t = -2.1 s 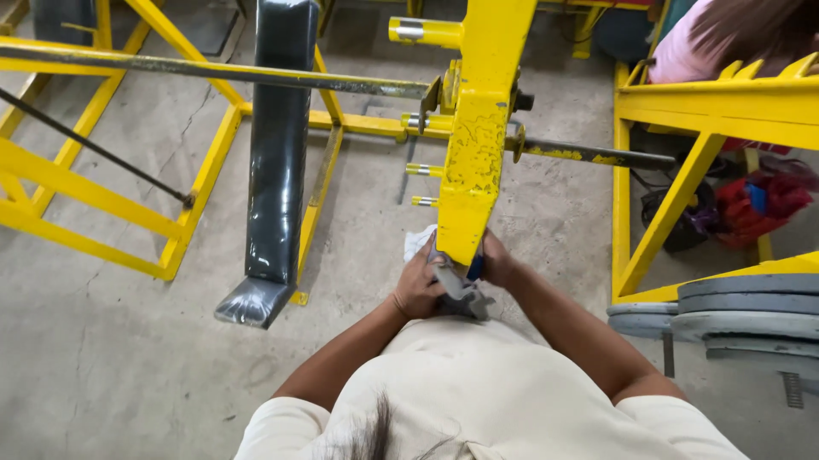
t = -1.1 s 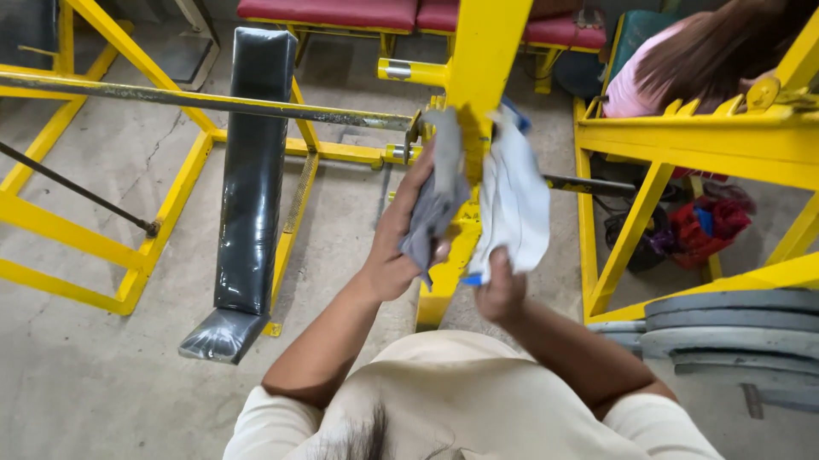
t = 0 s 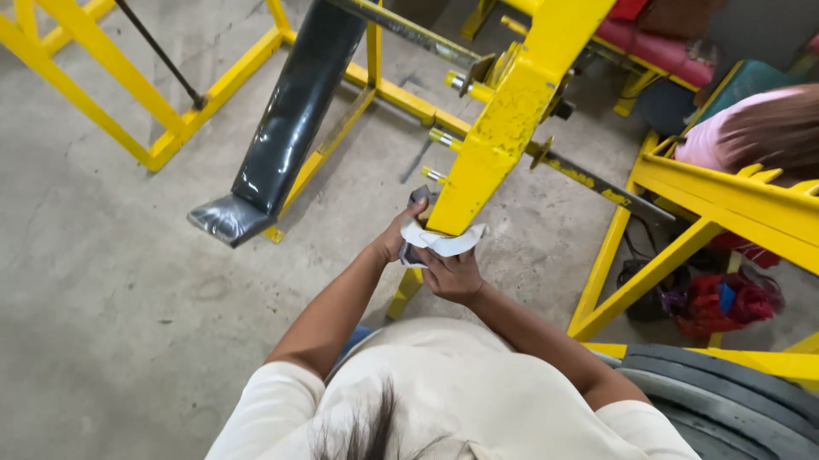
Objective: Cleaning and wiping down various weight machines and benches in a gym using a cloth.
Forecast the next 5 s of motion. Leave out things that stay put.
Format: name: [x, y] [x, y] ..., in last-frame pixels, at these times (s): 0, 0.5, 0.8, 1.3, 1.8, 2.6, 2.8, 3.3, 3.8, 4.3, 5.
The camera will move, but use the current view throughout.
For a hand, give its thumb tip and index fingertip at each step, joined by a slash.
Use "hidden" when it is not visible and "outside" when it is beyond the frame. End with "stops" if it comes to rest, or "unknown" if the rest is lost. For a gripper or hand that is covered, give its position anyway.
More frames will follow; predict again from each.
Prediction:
grey and purple cloth with tan patch: [421, 204] [443, 176] [419, 201] [381, 185] [372, 210] [394, 199] [400, 206] [384, 203] [355, 152] [363, 153] [382, 236]
white cloth with blue and dark patches: [442, 241] [466, 221] [477, 231] [477, 239] [425, 140] [449, 248] [444, 257] [425, 233] [416, 187] [436, 183] [431, 286]
left hand: [423, 197]/[449, 209] [447, 187]/[476, 179] [412, 237]/[433, 174] [376, 200]/[406, 152] [405, 139]/[442, 138] [386, 247]/[412, 172] [399, 236]/[413, 190] [389, 234]/[405, 184] [360, 233]/[369, 120] [375, 217]/[381, 98] [401, 262]/[395, 219]
right hand: [426, 266]/[419, 243] [434, 250]/[463, 226] [425, 245]/[485, 219] [441, 261]/[446, 245] [390, 176]/[421, 132] [380, 237]/[419, 215] [396, 254]/[405, 238] [403, 242]/[450, 225] [392, 237]/[412, 181] [392, 219]/[443, 162] [394, 291]/[398, 275]

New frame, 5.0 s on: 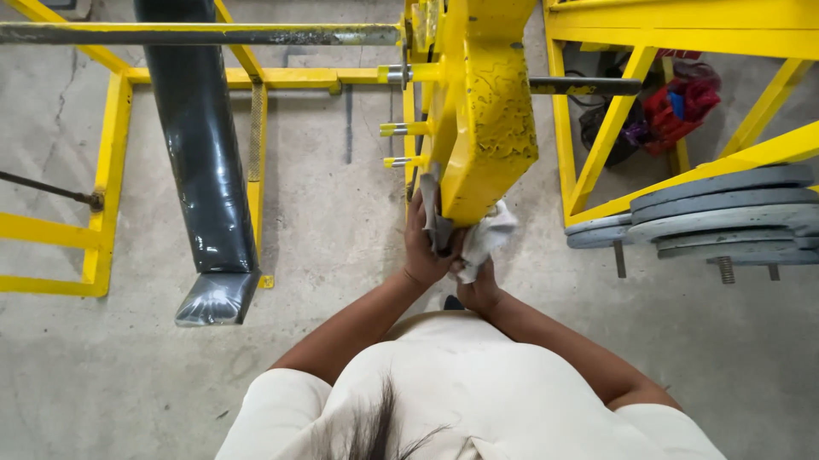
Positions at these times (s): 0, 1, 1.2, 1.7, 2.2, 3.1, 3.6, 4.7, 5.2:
grey and purple cloth with tan patch: [434, 215] [420, 135] [438, 134] [408, 76] [533, 95] [508, 148] [523, 72] [466, 84] [453, 160]
white cloth with blue and dark patches: [486, 236] [536, 134] [546, 121] [599, 83] [606, 60] [535, 52] [582, 97] [549, 132] [560, 111]
left hand: [462, 228]/[441, 192] [453, 185]/[448, 152] [476, 185]/[447, 98] [432, 125]/[447, 134] [548, 165]/[554, 99] [511, 205]/[515, 156] [525, 110]/[542, 34] [473, 135]/[446, 42] [463, 199]/[461, 137]
right hand: [455, 259]/[451, 244] [543, 119]/[514, 98] [547, 114]/[513, 93] [588, 135]/[597, 81] [583, 100]/[558, 66] [568, 61]/[550, 13] [569, 123]/[565, 82] [509, 179]/[519, 145] [540, 158]/[530, 124]

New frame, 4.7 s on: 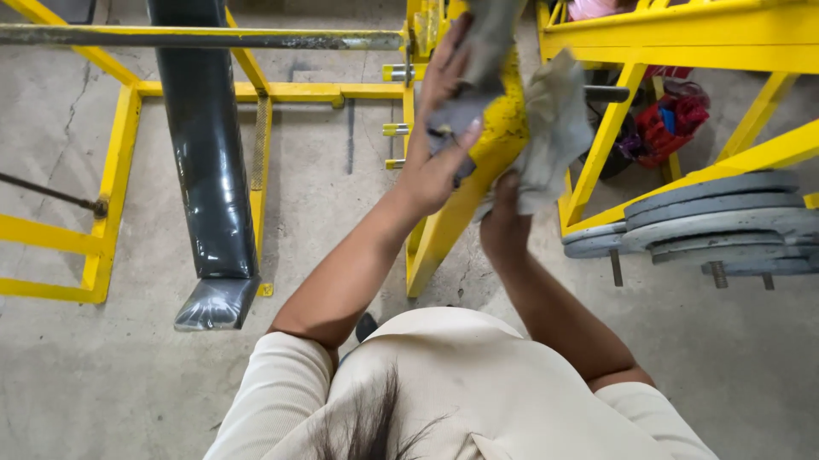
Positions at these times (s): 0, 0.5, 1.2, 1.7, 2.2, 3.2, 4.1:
grey and purple cloth with tan patch: [473, 79] [460, 154] hidden hidden [439, 106] [375, 125] [415, 159]
white cloth with blue and dark patches: [550, 134] [561, 114] [469, 169] [458, 207] [499, 158] [474, 110] [540, 149]
left hand: [480, 127]/[455, 40] [469, 191]/[467, 132] [454, 177]/[466, 148] [455, 152]/[479, 176] [434, 119]/[466, 112] [380, 127]/[403, 123] [426, 129]/[451, 131]
right hand: [512, 179]/[521, 148] [542, 158]/[532, 127] [431, 209]/[474, 169] [422, 219]/[448, 194] [441, 168]/[502, 155] [468, 127]/[453, 110] [550, 178]/[521, 157]

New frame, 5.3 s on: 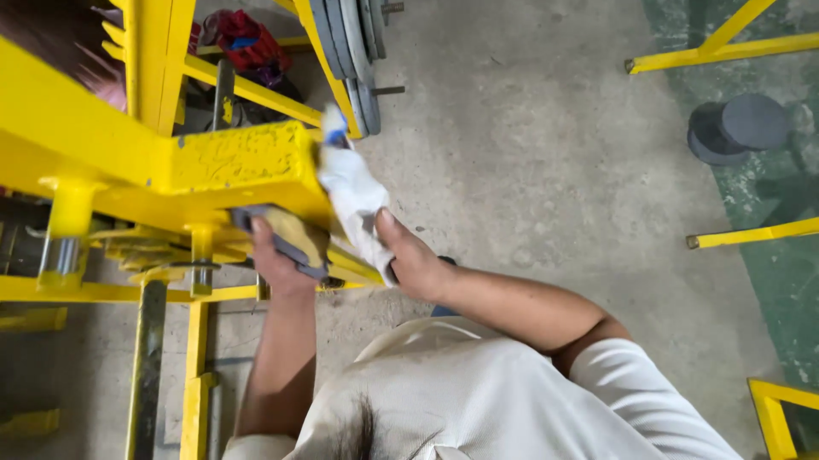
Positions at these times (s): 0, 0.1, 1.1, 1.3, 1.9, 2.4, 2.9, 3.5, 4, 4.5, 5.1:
grey and purple cloth with tan patch: [287, 238] [292, 233] [357, 224] [367, 243] [362, 316] [341, 378] [323, 399] [339, 389] [355, 313] [315, 290] [378, 252]
white cloth with blue and dark patches: [353, 194] [335, 166] [392, 150] [414, 207] [400, 283] [325, 285] [327, 294] [356, 333] [370, 291] [346, 251] [359, 188]
left hand: [257, 216]/[277, 186] [261, 214]/[283, 173] [417, 241]/[398, 206] [423, 272]/[399, 238] [390, 310]/[383, 292] [380, 342]/[375, 322] [388, 349]/[368, 327] [373, 357]/[333, 334] [389, 328]/[364, 307] [375, 310]/[341, 283] [411, 243]/[353, 245]
right hand: [388, 202]/[349, 190] [344, 240]/[340, 162] [448, 194]/[394, 171] [429, 229]/[404, 217] [373, 263]/[361, 266] [360, 293]/[330, 295] [386, 343]/[338, 297] [376, 348]/[356, 311] [383, 318]/[373, 288] [365, 301]/[355, 243] [383, 231]/[361, 188]

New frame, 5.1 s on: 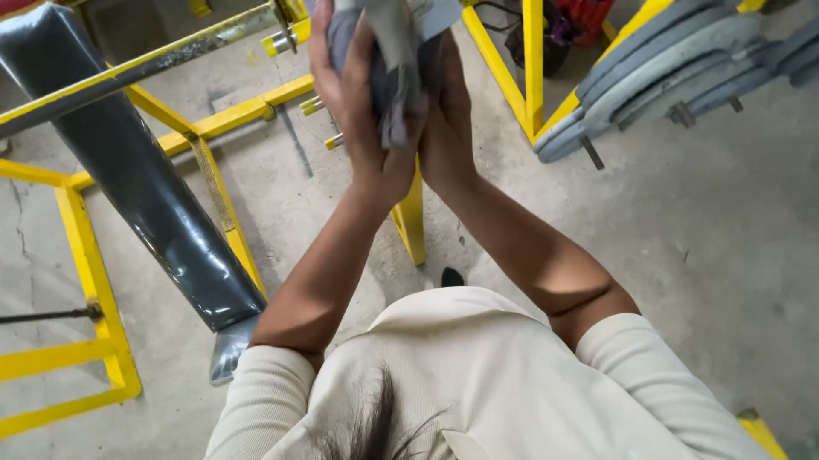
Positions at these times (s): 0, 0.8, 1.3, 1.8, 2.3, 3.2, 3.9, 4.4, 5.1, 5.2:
grey and purple cloth with tan patch: [381, 66] [356, 150] [276, 205] [293, 253] [470, 380] [393, 133] [427, 150] [429, 150] [452, 200] [459, 188]
white cloth with blue and dark patches: [435, 26] [403, 94] [304, 148] [287, 188] [412, 284] [444, 117] [448, 134] [474, 135] [461, 89] [460, 89]
left hand: [417, 95]/[364, 31] [395, 192]/[344, 106] [350, 222]/[277, 144] [363, 207]/[309, 136] [434, 185]/[383, 145] [458, 165]/[409, 107] [424, 151]/[422, 136] [426, 151]/[422, 137] [466, 201]/[453, 188] [434, 192]/[444, 170]
right hand: [418, 85]/[438, 30] [406, 152]/[381, 79] [323, 196]/[309, 156] [335, 251]/[300, 181] [478, 262]/[428, 273] [462, 141]/[452, 113] [455, 151]/[452, 123] [459, 147]/[450, 155] [471, 114]/[454, 101] [454, 99]/[446, 85]

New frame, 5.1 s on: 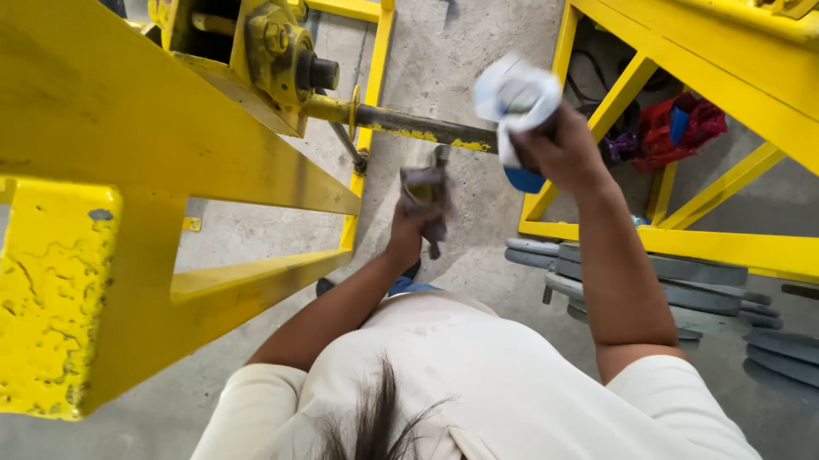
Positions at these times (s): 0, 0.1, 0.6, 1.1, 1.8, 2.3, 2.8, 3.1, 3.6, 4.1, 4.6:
grey and purple cloth with tan patch: [426, 199] [438, 197] [373, 167] [447, 182] [338, 114] [339, 113] [330, 129] [316, 114] [360, 130] [352, 126] [343, 122]
white cloth with blue and dark patches: [517, 112] [517, 111] [377, 117] [537, 157] [417, 85] [413, 97] [407, 104] [386, 92] [368, 38] [354, 94] [339, 78]
left hand: [436, 212]/[437, 188] [412, 183]/[441, 168] [360, 139]/[401, 111] [403, 171]/[448, 152] [322, 110]/[344, 77] [329, 95]/[347, 73] [313, 105]/[333, 71] [309, 112]/[326, 77] [326, 109]/[338, 100] [351, 119]/[350, 96] [327, 104]/[341, 77]
right hand: [504, 146]/[502, 116] [501, 118]/[509, 94] [390, 151]/[387, 98] [523, 129]/[553, 146] [349, 108]/[355, 75] [336, 82]/[344, 66] [332, 93]/[335, 60] [336, 109]/[320, 71] [370, 63]/[364, 56] [342, 85]/[336, 71] [348, 78]/[347, 60]

